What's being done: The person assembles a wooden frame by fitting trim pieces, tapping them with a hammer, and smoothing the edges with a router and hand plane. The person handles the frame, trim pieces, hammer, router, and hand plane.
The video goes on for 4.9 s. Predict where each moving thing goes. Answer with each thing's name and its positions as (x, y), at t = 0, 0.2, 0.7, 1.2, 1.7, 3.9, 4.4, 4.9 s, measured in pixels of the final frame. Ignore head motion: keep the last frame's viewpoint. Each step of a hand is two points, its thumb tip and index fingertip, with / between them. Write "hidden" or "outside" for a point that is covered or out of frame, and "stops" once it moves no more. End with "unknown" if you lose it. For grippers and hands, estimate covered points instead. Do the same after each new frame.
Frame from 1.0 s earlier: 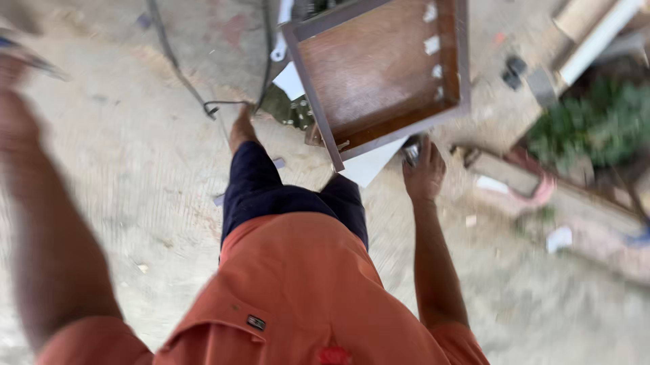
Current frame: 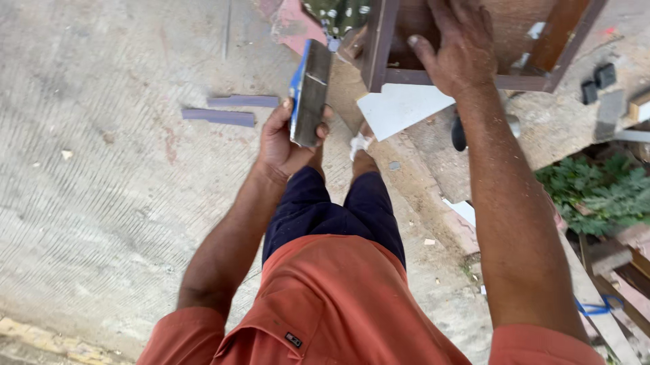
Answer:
blue and red hand plane: (310, 93) (319, 104) (336, 100) (360, 88) (368, 74) (356, 102) outside outside
left hand: (286, 102)/(316, 94) (289, 111)/(325, 106) (343, 121)/(325, 92) (377, 115)/(340, 78) (381, 96)/(344, 59) (368, 114)/(339, 69) outside outside
right hand: (412, 42)/outside (408, 37)/outside (403, 30)/(423, 3) (411, 31)/outside (413, 41)/outside (403, 63)/(422, 5) (403, 68)/(419, 12) (404, 68)/(420, 15)

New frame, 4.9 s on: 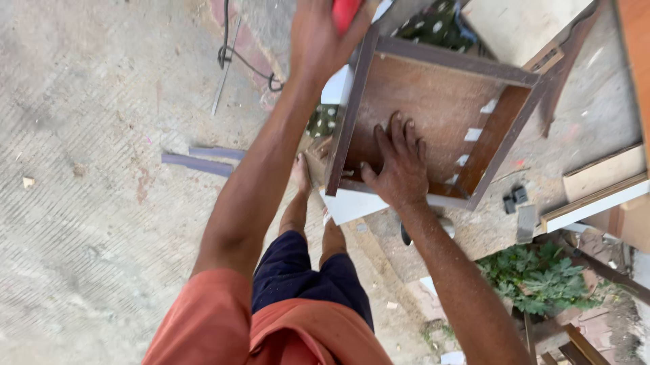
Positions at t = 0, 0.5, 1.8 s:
blue and red hand plane: (350, 6) (365, 28) (339, 129)
left hand: (365, 24)/outside (376, 56)/(350, 13) (342, 145)/(328, 98)

